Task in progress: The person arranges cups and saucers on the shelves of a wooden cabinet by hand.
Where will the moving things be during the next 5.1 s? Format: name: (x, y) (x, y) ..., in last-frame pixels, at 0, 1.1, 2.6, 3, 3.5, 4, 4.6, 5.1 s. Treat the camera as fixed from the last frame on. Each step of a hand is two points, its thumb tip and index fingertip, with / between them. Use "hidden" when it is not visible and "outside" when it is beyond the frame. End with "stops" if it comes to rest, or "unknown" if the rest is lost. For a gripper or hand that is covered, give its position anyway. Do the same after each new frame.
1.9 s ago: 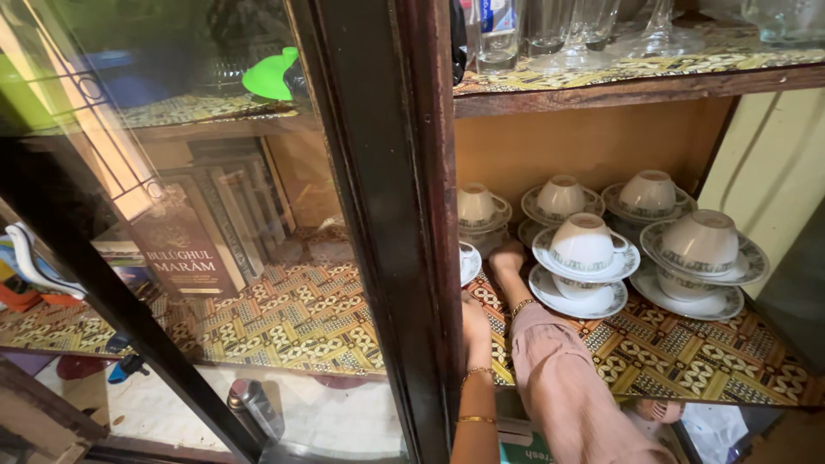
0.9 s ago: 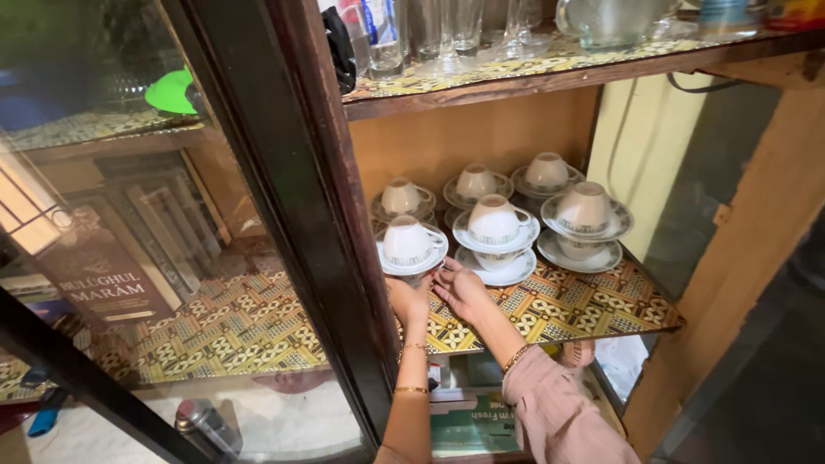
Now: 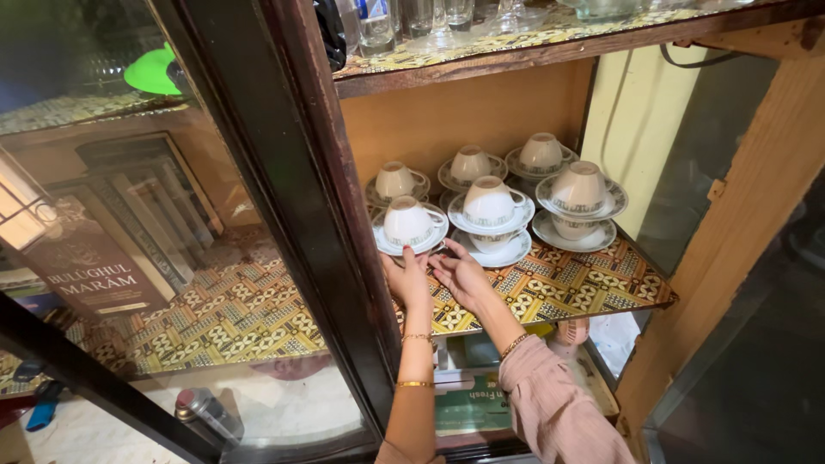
stack of two white cups with one saucer: (409, 231) (401, 221) (398, 225) (399, 225) (405, 243) (406, 262) (432, 273) (397, 297)
left hand: (408, 247)/(381, 240) (413, 234)/(363, 219) (400, 240)/(377, 234) (404, 241)/(380, 234) (408, 249)/(391, 242) (396, 252)/(383, 251) (408, 255)/(387, 253) (428, 272)/(398, 270)
right hand: (445, 258)/(445, 240) (430, 260)/(430, 241) (427, 257)/(429, 237) (429, 258)/(432, 237) (436, 267)/(444, 247) (474, 269)/(476, 261) (479, 275)/(478, 263) (471, 283)/(478, 263)

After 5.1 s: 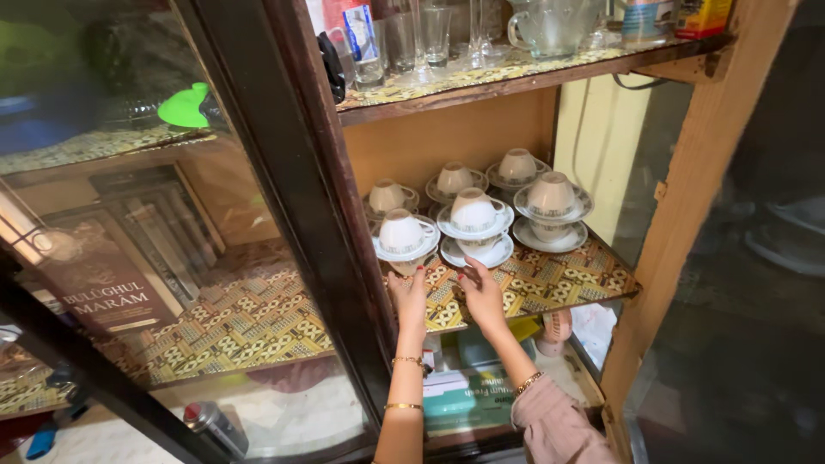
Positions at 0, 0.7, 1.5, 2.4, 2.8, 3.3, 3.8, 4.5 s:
stack of two white cups with one saucer: (404, 240) (404, 240) (404, 240) (404, 240) (404, 240) (394, 226) (397, 217) (401, 232)
left hand: (420, 269)/(393, 269) (406, 273)/(380, 264) (348, 345)/(335, 332) (354, 357)/(342, 345) (388, 317)/(373, 304) (406, 261)/(367, 251) (412, 254)/(377, 239) (414, 266)/(377, 246)
right hand: (460, 276)/(466, 258) (467, 278)/(478, 255) (447, 253)/(447, 257) (443, 256)/(450, 253) (453, 251)/(458, 253) (480, 258)/(486, 251) (479, 253)/(485, 245) (473, 248)/(480, 243)

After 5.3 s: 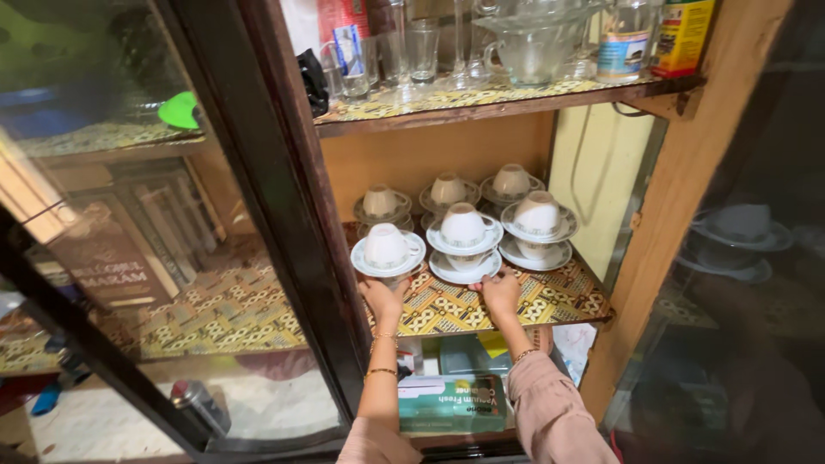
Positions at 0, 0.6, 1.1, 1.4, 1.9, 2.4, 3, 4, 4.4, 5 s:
stack of two white cups with one saucer: (387, 255) (390, 250) (377, 240) stops
wood-framed glass cabinet door: (161, 232) (161, 232) (161, 232) (161, 232) (161, 232) (161, 232) (161, 232) (243, 236) (239, 283) (254, 380)
left hand: (408, 281)/(363, 268) (410, 277)/(377, 272) (403, 279)/(373, 273) (405, 309)/(378, 292) (348, 385)/(331, 366) (227, 436)/(209, 422) (180, 436)/(164, 421) (224, 371)/(226, 354) (225, 403)/(243, 394) outside
right hand: (484, 275)/(489, 266) (486, 277)/(491, 274) (482, 272)/(486, 269) (474, 279)/(478, 268) (443, 328)/(445, 317) (389, 367)/(384, 360) (224, 403)/(218, 400) (170, 364)/(200, 329) (141, 413)/(189, 369) (232, 439)/(290, 427)

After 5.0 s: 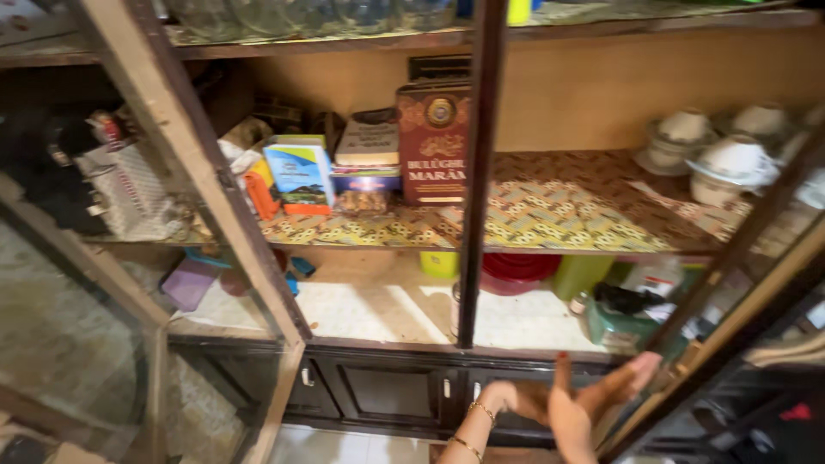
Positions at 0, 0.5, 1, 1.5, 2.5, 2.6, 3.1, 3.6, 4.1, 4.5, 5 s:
stack of two white cups with two saucers: (678, 140) (678, 140) (678, 140) (678, 140) (678, 140) (678, 140) (690, 117) (660, 119) (627, 130) (621, 134) (643, 134)
wood-framed glass cabinet door: (767, 303) outside outside outside (816, 161) stops
left hand: (560, 402)/(568, 396) (512, 293)/(497, 278) (497, 267)/(478, 246) (575, 214)/(573, 192) (566, 179)/(565, 175) (570, 178)/(569, 174) (570, 181)/(567, 176) (576, 178)/(574, 171) (576, 181)/(572, 180) (577, 183)/(574, 180) (584, 179)/(583, 178)
right hand: (561, 355)/(651, 359) (731, 408)/outside (821, 415)/outside (776, 309)/outside (697, 174)/(695, 174) (695, 173)/(694, 174) (687, 173)/(685, 175) (655, 172)/(652, 172) (617, 183)/(616, 178) (625, 177)/(617, 178) (642, 175)/(640, 169)

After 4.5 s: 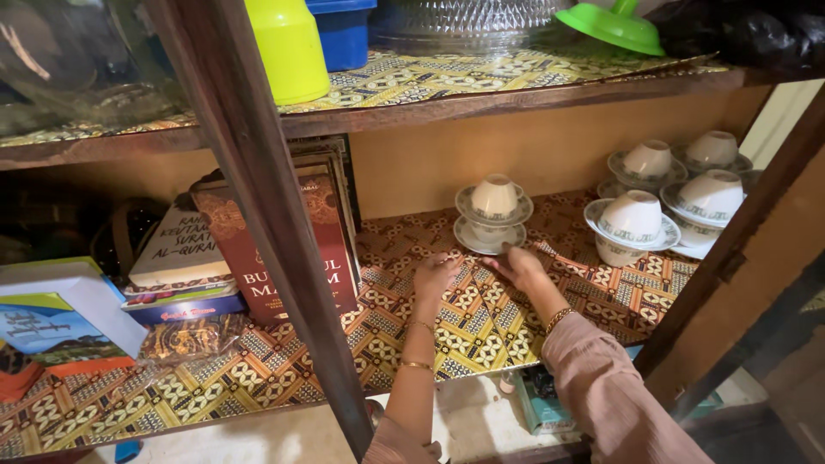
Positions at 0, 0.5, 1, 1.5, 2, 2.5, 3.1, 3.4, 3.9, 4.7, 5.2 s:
stack of two white cups with one saucer: (630, 227) (630, 227) (630, 227) (630, 227) (630, 227) (685, 248) (661, 255) (568, 254) (475, 238) (432, 233) (421, 217)
stack of two white cups with two saucers: (492, 213) (515, 210) (565, 209) (584, 202) (586, 208) stops
left hand: (453, 261)/(449, 254) (460, 259)/(459, 254) (472, 268)/(470, 261) (476, 259)/(473, 252) (474, 265)/(469, 259) (640, 265)/(623, 251) (628, 265)/(608, 242) (541, 262)/(529, 245) (454, 251)/(443, 240) (411, 252)/(408, 247) (413, 236)/(390, 227)
right hand: (503, 246)/(494, 246) (519, 244)/(516, 236) (565, 237)/(561, 230) (572, 232)/(565, 222) (641, 261)/(647, 266) (730, 260)/(690, 238) (665, 262)/(651, 259) (574, 268)/(562, 262) (495, 249)/(490, 242) (448, 243)/(444, 235) (438, 229)/(437, 226)

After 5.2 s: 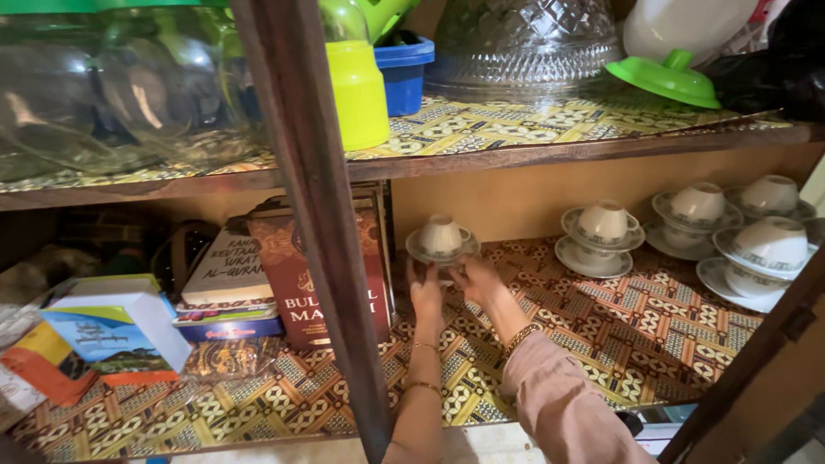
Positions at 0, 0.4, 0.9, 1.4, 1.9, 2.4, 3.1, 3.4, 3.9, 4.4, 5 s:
stack of two white cups with one saucer: (442, 245) (437, 248) (434, 240) (431, 243) (431, 245) (408, 249) (411, 248) stops
stack of two white cups with two saucers: (599, 237) (599, 237) (599, 237) (599, 237) (599, 237) (583, 243) (558, 242) (532, 245) (498, 245) (493, 242) (489, 243)
left hand: (434, 264)/(412, 255) (434, 268)/(406, 259) (428, 262)/(405, 247) (420, 264)/(399, 251) (434, 270)/(401, 261) (410, 277)/(390, 266) (407, 272)/(387, 266) (417, 272)/(401, 258) (415, 271)/(403, 256) (407, 268)/(397, 252) (394, 268)/(389, 259)
right hand: (460, 257)/(458, 254) (458, 261)/(455, 254) (455, 259)/(454, 246) (448, 262)/(448, 250) (467, 261)/(468, 253) (585, 277)/(582, 276) (568, 277)/(567, 272) (542, 272)/(541, 263) (515, 279)/(511, 272) (510, 276)/(507, 265) (630, 266)/(639, 267)

